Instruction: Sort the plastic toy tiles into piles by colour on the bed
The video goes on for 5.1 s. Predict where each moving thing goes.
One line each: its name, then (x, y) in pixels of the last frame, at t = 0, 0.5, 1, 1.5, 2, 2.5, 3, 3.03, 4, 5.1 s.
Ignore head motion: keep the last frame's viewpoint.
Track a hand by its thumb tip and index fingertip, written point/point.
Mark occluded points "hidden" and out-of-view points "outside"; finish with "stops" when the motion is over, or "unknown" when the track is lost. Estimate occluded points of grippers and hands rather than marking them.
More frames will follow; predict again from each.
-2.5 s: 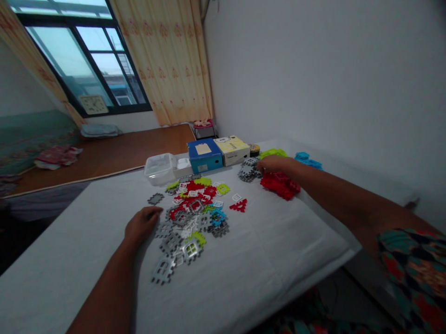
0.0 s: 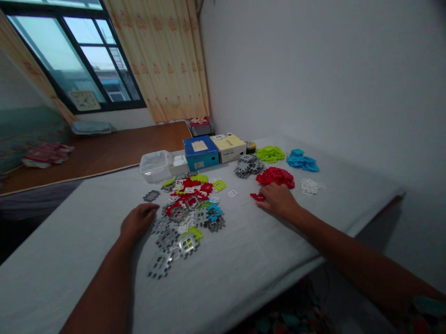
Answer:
small white square frame: (233, 193) (233, 193) (233, 193) (233, 193) (233, 193) (233, 193) (235, 194) (236, 194) (308, 185) hidden
red toothed tile: (206, 188) (206, 188) (206, 188) (208, 190) (262, 193) stops
right hand: (256, 203)/(259, 195) (264, 204)/(260, 199) (216, 193)/(210, 188) (212, 198)/(208, 187) (264, 200)/(264, 194) (248, 199)/(245, 196) (236, 197)/(236, 199) (237, 197)/(236, 199) (305, 186)/(302, 182) (222, 195)/(219, 191)

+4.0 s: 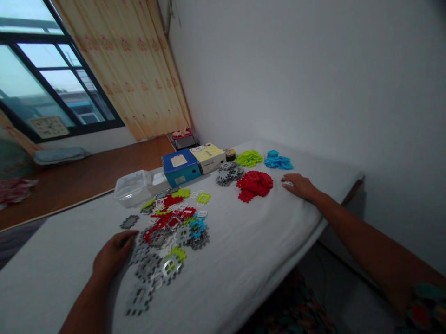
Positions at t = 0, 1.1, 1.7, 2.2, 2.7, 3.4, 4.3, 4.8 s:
lime green square tile: (203, 198) (203, 203) (211, 195) (249, 152) hidden hidden hidden hidden
blue toothed tile: (198, 227) (198, 227) (198, 227) (198, 227) (198, 227) (198, 232) (277, 152) hidden
right hand: (284, 186)/(281, 182) (206, 208)/(204, 204) (214, 191)/(213, 193) (247, 153)/(245, 151) (255, 158)/(255, 158) (201, 243)/(192, 233) (273, 153)/(273, 153) unknown

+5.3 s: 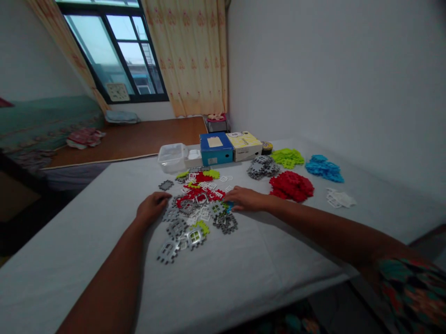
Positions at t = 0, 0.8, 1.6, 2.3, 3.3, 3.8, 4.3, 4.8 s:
blue toothed tile: (229, 206) (232, 204) (246, 205) (321, 158) hidden hidden hidden hidden
red square tile: hidden (230, 198) (233, 200) (233, 200) (234, 198) (241, 198) (266, 194) (267, 193)
small white square frame: hidden hidden hidden hidden hidden (236, 188) (236, 188) (247, 203)
right hand: (232, 211)/(223, 205) (238, 201)/(235, 202) (254, 201)/(253, 201) (333, 152)/(331, 152) (237, 201)/(230, 196) (243, 194)/(241, 191) (263, 185)/(260, 187) (245, 208)/(243, 203)

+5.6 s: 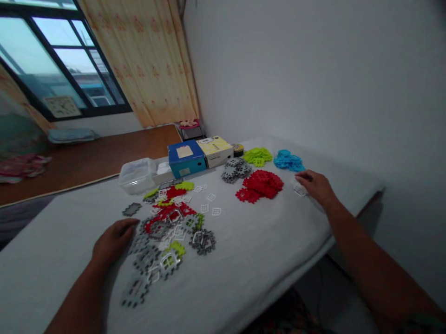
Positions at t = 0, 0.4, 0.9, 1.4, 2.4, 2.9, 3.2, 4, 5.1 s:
left hand: (133, 227)/(137, 223) (133, 229)/(139, 224) (139, 230)/(145, 225) (137, 229)/(142, 225) (139, 228)/(141, 227) (143, 226)/(146, 227) (135, 228)/(142, 228) (175, 216)/(179, 210) (181, 189)/(184, 188)
right hand: (295, 177)/(295, 177) (275, 184)/(271, 182) (198, 233)/(186, 233) (202, 225)/(197, 221) (211, 213)/(198, 198) (208, 217)/(201, 208) (206, 217)/(200, 207) (211, 212)/(204, 206) (210, 204)/(206, 202)

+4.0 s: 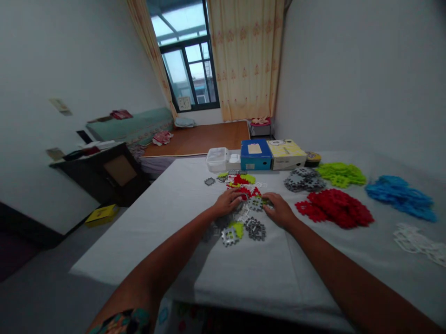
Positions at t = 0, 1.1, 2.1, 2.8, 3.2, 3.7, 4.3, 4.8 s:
grey window tile: (256, 203) (256, 203) hidden hidden hidden (261, 201) (279, 185) (308, 167)
left hand: (236, 196)/(239, 193) (246, 177)/(247, 177) (239, 193)/(238, 185) (222, 184)/(225, 185) (222, 185)/(225, 185) stops
right hand: (265, 206)/(261, 199) (266, 199)/(263, 196) (272, 213)/(269, 195) (264, 210)/(262, 198) (262, 209)/(258, 205) (268, 199)/(265, 195) (283, 183)/(280, 179) (313, 170)/(314, 171)

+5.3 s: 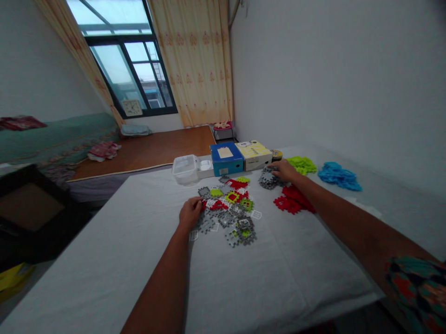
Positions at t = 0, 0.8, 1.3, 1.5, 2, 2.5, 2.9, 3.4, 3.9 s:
grey toothed tile: hidden hidden (245, 206) (241, 207) (254, 183) (263, 178) hidden hidden hidden
dark grey square tile: hidden hidden (246, 234) (246, 234) (246, 234) (246, 234) (246, 234) (266, 179) hidden
right hand: (272, 173)/(268, 168) (266, 169)/(258, 166) (246, 199)/(242, 196) (239, 217)/(236, 204) (255, 184)/(252, 181) (261, 182)/(257, 176) (251, 249)/(234, 231) (264, 184)/(264, 176) (258, 184)/(254, 182)

